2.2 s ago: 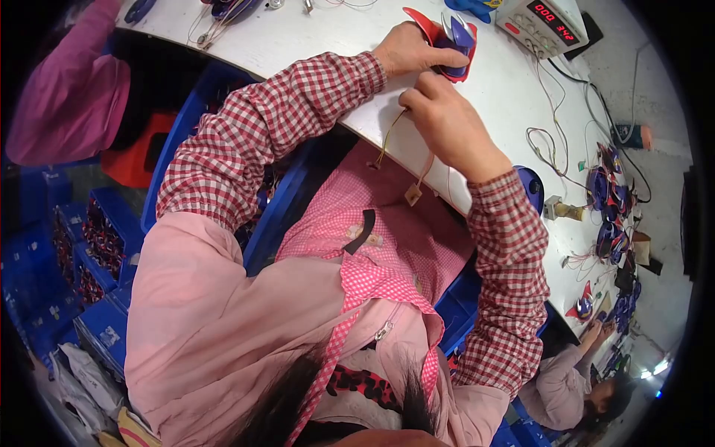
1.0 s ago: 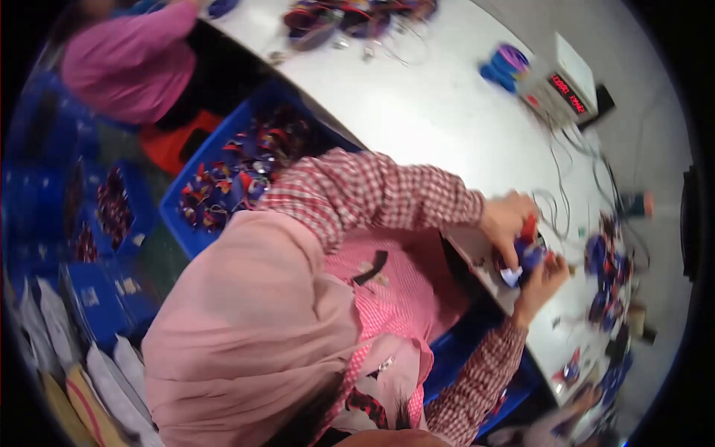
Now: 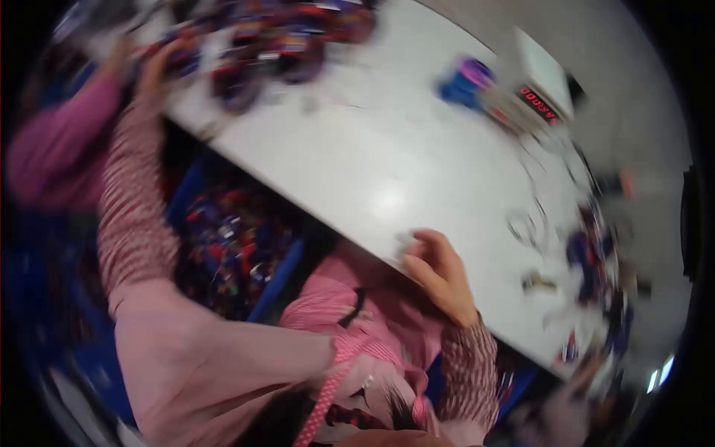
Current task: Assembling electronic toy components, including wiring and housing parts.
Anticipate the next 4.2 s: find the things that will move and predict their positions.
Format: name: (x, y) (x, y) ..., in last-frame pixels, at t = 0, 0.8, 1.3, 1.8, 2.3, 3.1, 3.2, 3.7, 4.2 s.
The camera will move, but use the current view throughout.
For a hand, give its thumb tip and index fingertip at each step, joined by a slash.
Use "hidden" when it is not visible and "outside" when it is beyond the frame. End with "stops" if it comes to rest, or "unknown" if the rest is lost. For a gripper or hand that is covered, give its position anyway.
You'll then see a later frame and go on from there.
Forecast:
purple toy head with red cape: hidden (595, 242) (595, 242) (595, 248) (602, 242) (668, 226) (673, 227) (434, 205) (387, 171)
round purple toy base: hidden (589, 260) (589, 260) (589, 260) (603, 260) (649, 288) (645, 309) (556, 376) (499, 354)
left hand: (175, 47)/(179, 40) (141, 51)/(125, 59) (555, 162)/(566, 149) (582, 255)/(596, 231) (587, 245)/(600, 229) (662, 230)/(675, 201) (669, 229)/(684, 200) (391, 215)/(463, 176) (362, 187)/(386, 153)
right hand: (410, 261)/(412, 238) (559, 292)/(554, 287) (609, 277)/(605, 275) (590, 252)/(591, 248) (607, 248)/(614, 246) (657, 277)/(656, 264) (656, 291)/(655, 274) (581, 334)/(565, 323) (523, 307)/(500, 308)

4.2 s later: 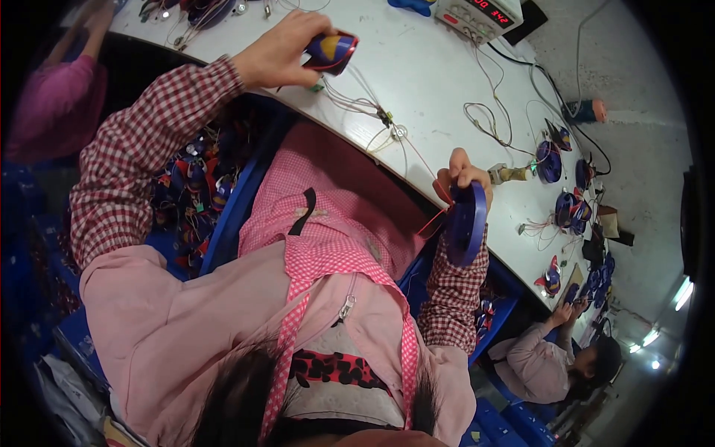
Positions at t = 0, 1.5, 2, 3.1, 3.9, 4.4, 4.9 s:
purple toy head with red cape: (331, 50) (356, 47) stops
round purple toy base: (466, 223) (470, 156) (452, 150) (453, 152) (454, 159) (457, 152) (457, 152)
wired battery test plug: (506, 174) (506, 174) (506, 174) (464, 158) (474, 157) (467, 154) (467, 154)
small green wired circuit board: (317, 87) hidden (249, 89) (249, 89) (249, 89) (249, 89) (252, 95)
left hand: (309, 69)/(330, 35) (398, 137)/(389, 132) (392, 135)/(398, 123) (451, 125)/(445, 119) (454, 133)/(452, 122) (261, 119)/(257, 106) (253, 98)/(248, 89)
right hand: (490, 186)/(464, 188) (491, 136)/(475, 128) (460, 123)/(460, 116) (457, 158)/(470, 152) (460, 152)/(468, 149) (350, 114)/(364, 103) (337, 106)/(348, 111)

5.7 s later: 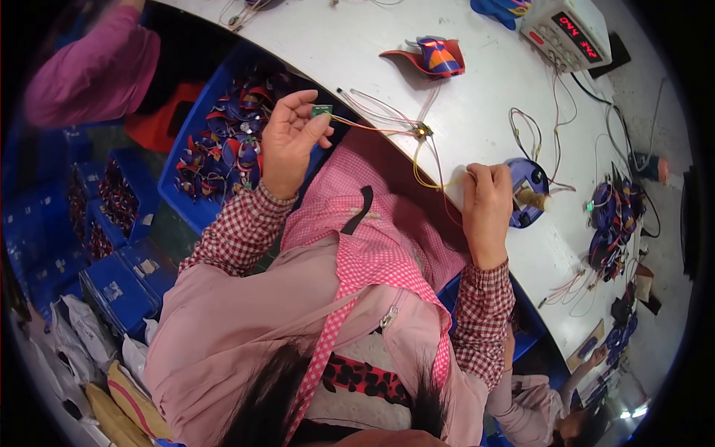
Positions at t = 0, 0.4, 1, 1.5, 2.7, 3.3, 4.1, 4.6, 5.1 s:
wired battery test plug: (530, 198) (530, 198) (530, 198) (530, 198) (530, 198) (530, 198) (530, 198) (539, 205) (562, 245)
small green wired circuit board: (322, 112) (340, 113) (393, 158) (420, 165) (423, 170) (423, 171) (420, 176) (329, 95) (329, 95)
left hand: (323, 113)/(319, 99) (344, 120)/(342, 106) (386, 153)/(394, 144) (412, 167)/(417, 156) unknown
right hand: (473, 176)/(478, 164) (465, 166)/(470, 158) (451, 169)/(453, 161) (432, 177)/(435, 170) (424, 181)/(429, 175) (422, 183)/(427, 175) (495, 212)/(521, 201) (526, 194)/(537, 191) (560, 224)/(566, 225)

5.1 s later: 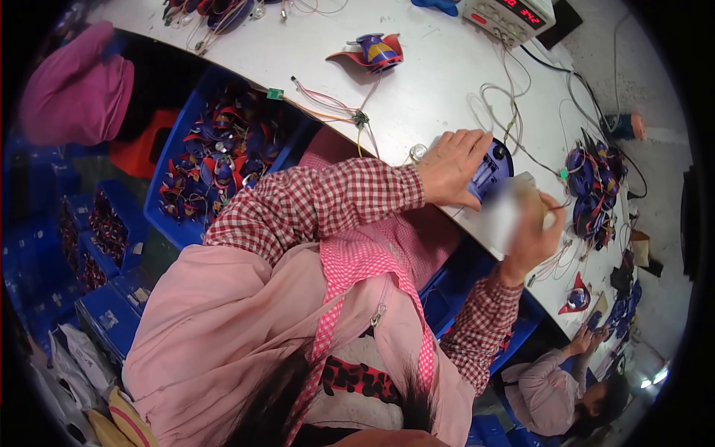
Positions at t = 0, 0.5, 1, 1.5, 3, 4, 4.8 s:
purple toy head with red cape: (378, 53) (382, 53) (390, 60) (396, 55) (480, 141) (171, 9) hidden
round purple toy base: (489, 171) (481, 175) (481, 175) (481, 175) (472, 180) outside hidden
wired battery test plug: (534, 212) (530, 193) stops
left hand: (474, 203)/(489, 139) (388, 59)/(339, 39) (406, 85)/(355, 29) (403, 78)/(369, 21) (489, 158)/(474, 128) (177, 30)/(175, 9) outside
right hand: (529, 193)/(536, 193) (544, 181)/(556, 185) (362, 126)/(376, 122) (378, 126)/(386, 125) (499, 168)/(506, 158) (434, 116)/(422, 97) (479, 187)/(479, 178)

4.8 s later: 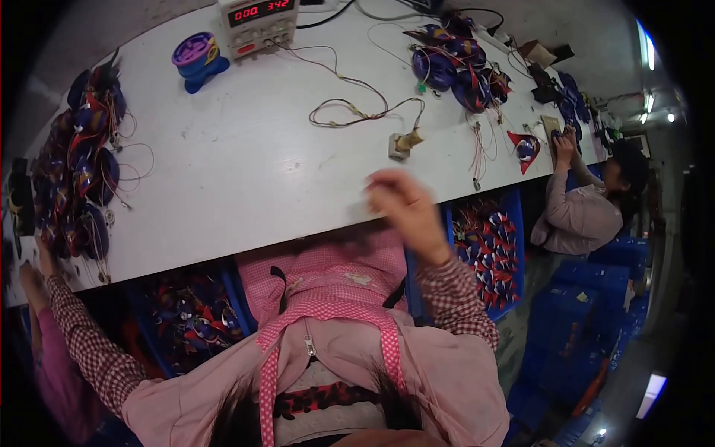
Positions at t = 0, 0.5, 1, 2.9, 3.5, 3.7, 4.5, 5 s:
purple toy head with red cape: (475, 89) (475, 89) (459, 90) (209, 148) stops
round purple toy base: (465, 89) (465, 89) (466, 104) (353, 182) (349, 167) (348, 173) (346, 172) (346, 178)
wired battery test plug: (403, 143) (403, 143) (403, 143) (403, 143) (403, 143) (425, 151) (361, 177) (355, 184)
left hand: (42, 234)/(45, 237) (339, 118)/(342, 95) (455, 126)/(442, 93) (229, 158)/(219, 144) (250, 185)/(228, 165) (321, 160)/(301, 140) (315, 158)/(309, 144) (315, 159)/(310, 147)
right hand: (381, 191)/(375, 181) (484, 86)/(480, 82) (459, 85)/(459, 75) (369, 157)/(369, 162) (438, 148)/(439, 139) (423, 134)/(422, 125) (359, 176)/(362, 163) (352, 182)/(356, 172)

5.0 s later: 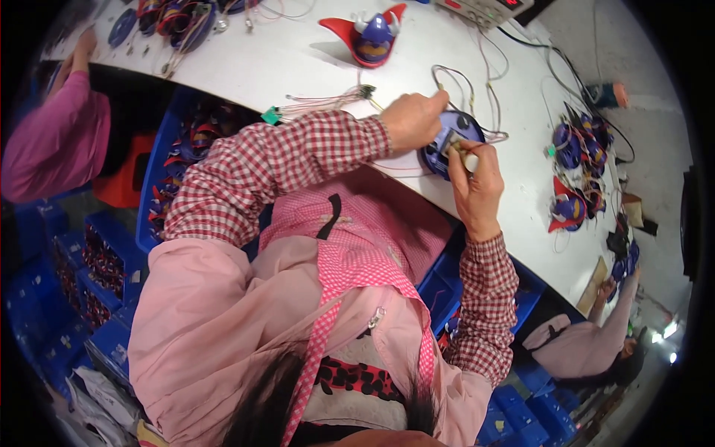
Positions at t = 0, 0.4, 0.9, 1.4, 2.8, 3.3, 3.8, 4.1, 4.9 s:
small green wired circuit board: (271, 115) (271, 115) hidden hidden (278, 116) (292, 129) (318, 149) (340, 148) (351, 151)
left hand: (435, 115)/(437, 104) (425, 117)/(421, 105) (352, 87)/(349, 77) (351, 91)/(345, 86) (287, 122)/(280, 112) (304, 136)/(299, 121) (316, 149)/(326, 138) (325, 150)/(328, 140) (318, 142)/(327, 125)
right hand: (454, 151)/(463, 145) (441, 144)/(450, 130) (438, 135)/(451, 131) (438, 149)/(466, 133) (348, 153)/(356, 136) (366, 136)/(374, 131) (365, 138)/(374, 133) (363, 139)/(367, 137) (368, 149)/(376, 140)

